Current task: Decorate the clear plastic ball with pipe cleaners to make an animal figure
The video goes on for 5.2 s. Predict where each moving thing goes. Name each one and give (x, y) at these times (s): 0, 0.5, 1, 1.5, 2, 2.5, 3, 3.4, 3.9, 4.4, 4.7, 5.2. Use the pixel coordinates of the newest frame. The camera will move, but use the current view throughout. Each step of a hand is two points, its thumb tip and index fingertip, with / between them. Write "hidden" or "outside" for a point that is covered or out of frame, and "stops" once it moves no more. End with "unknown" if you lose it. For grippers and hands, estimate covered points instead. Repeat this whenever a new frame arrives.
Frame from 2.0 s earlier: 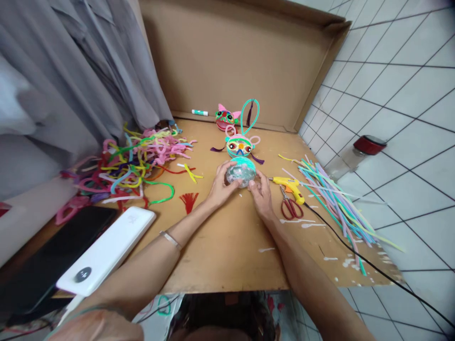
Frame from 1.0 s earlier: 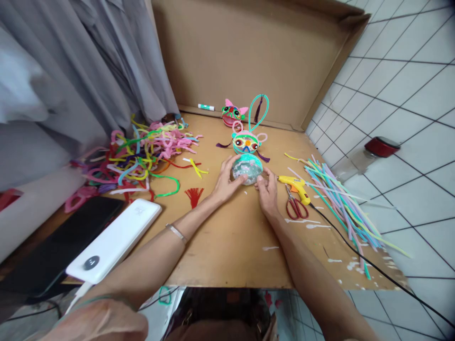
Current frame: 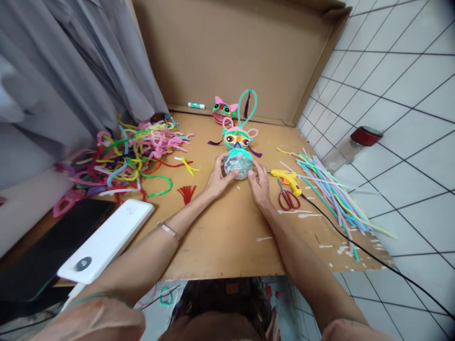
red-handled scissors: (286, 195) (286, 195) (286, 195) (286, 195) (286, 195) (282, 194) (273, 195) (276, 201) stops
right hand: (250, 171)/(250, 160) (249, 171)/(249, 159) (249, 170)/(250, 158) (248, 171)/(251, 158) (248, 175)/(250, 162) (280, 201)/(285, 197) (274, 207)/(278, 199) (287, 193)/(295, 192) (295, 190)/(299, 190) (302, 192)/(306, 191) (294, 189)/(297, 181) (271, 169)/(264, 173)

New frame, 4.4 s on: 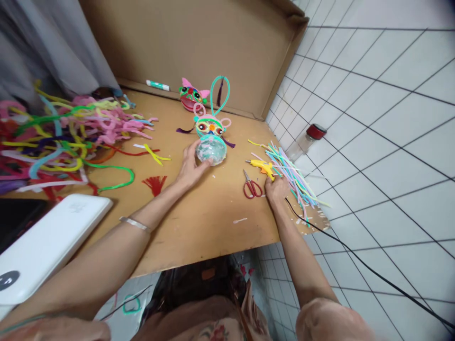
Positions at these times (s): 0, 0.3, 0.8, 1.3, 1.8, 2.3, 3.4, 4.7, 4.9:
left hand: (214, 161)/(202, 142) (213, 160)/(202, 141) (211, 159)/(201, 140) (210, 158)/(197, 140) (214, 161)/(198, 139) (220, 171)/(207, 143) (216, 170)/(205, 140) (215, 170)/(200, 139) (214, 167)/(197, 138)
right hand: (271, 178)/(274, 178) (265, 175)/(267, 169) (245, 158)/(239, 162) (234, 161)/(231, 164) (227, 159)/(226, 172) (218, 167)/(218, 175) (210, 170)/(216, 171) stops

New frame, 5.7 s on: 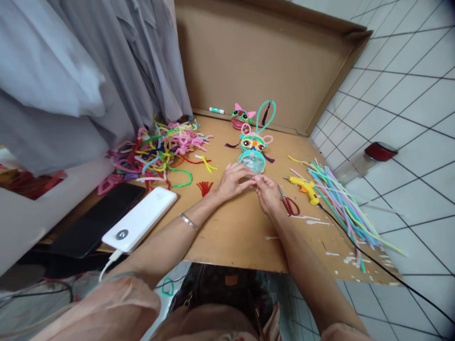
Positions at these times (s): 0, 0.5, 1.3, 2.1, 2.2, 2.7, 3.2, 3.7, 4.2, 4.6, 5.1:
green pipe cleaner: (164, 134) (164, 134) (164, 134) (170, 116) (165, 94) (146, 47) (166, 109) (215, 166) (235, 178) (225, 178) (230, 174)
left hand: (257, 182)/(255, 177) (247, 169)/(244, 177) (237, 162)/(242, 162) (170, 109)/(166, 118) (164, 99)/(162, 106) (135, 35)/(139, 51) (154, 80)/(159, 88) (204, 137)/(206, 144) (227, 156)/(230, 159) (200, 153)/(204, 153) (197, 155)/(200, 152)
right hand: (255, 176)/(255, 179) (261, 175)/(257, 186) (264, 178)/(260, 184) (252, 182)/(251, 191) (251, 182)/(250, 191) (252, 181)/(250, 189) (251, 181)/(250, 190) (246, 185)/(240, 176) (237, 187)/(232, 182) (244, 180)/(241, 188) (261, 175)/(261, 189)

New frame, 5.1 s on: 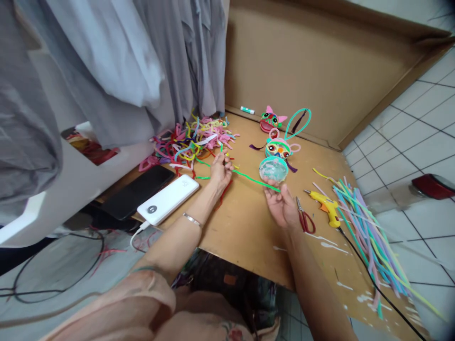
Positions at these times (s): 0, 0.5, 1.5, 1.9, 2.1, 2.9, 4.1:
green pipe cleaner: (250, 178) (249, 186) (256, 209) (259, 210) (260, 210) (257, 190) (247, 182)
left hand: (222, 152)/(225, 151) (226, 152)/(228, 154) (262, 175)/(264, 180) (268, 184)/(270, 188) (273, 185)/(273, 188) (259, 173)/(256, 175) (230, 160)/(231, 161)
right hand: (281, 185)/(277, 198) (283, 182)/(281, 195) (269, 187)/(273, 180) (269, 187)/(273, 179) (271, 186)/(275, 178) (259, 189)/(258, 188) (253, 193)/(253, 194)

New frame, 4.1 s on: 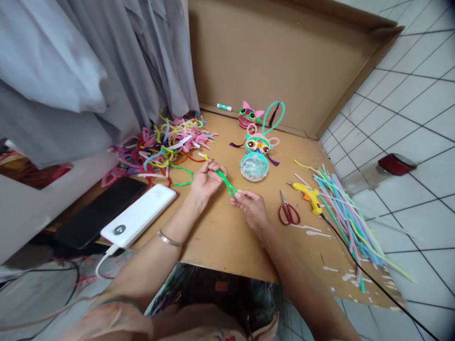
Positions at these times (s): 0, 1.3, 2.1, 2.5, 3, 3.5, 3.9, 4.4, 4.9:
green pipe cleaner: (227, 183) (228, 188) (222, 188) (219, 181) (219, 181) (230, 171) (225, 173) (227, 172) (223, 175)
left hand: (208, 162)/(209, 163) (213, 161)/(211, 164) (209, 164)/(203, 167) (205, 157)/(208, 162) (201, 155)/(206, 161) (215, 157)/(221, 159) (217, 154)/(222, 154) (217, 153)/(218, 152) (212, 155)/(211, 155)
right hand: (235, 193)/(236, 194) (234, 196)/(236, 198) (230, 196)/(230, 204) (229, 194)/(234, 203) (231, 196)/(236, 204) (237, 192)/(240, 199) stops

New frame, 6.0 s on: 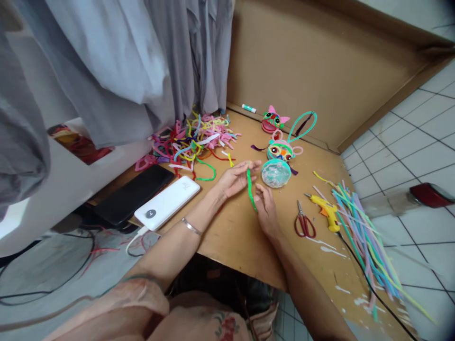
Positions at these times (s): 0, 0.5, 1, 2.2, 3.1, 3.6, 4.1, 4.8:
green pipe cleaner: (250, 189) (256, 206) (264, 213) (243, 179) (240, 177) (249, 176) (251, 181) (256, 184)
left hand: (253, 166)/(250, 170) (272, 188)/(269, 192) (272, 191)/(271, 192) (240, 158)/(239, 165) (233, 158)/(232, 164) (230, 155)/(232, 160) (240, 158)/(238, 164) (222, 166)/(228, 158)
right hand: (255, 195)/(254, 188) (264, 192)/(260, 191) (265, 192)/(264, 200) (245, 194)/(243, 195) (247, 187)/(250, 200) (250, 194)/(250, 206) (253, 189)/(254, 183) (261, 188)/(262, 188)

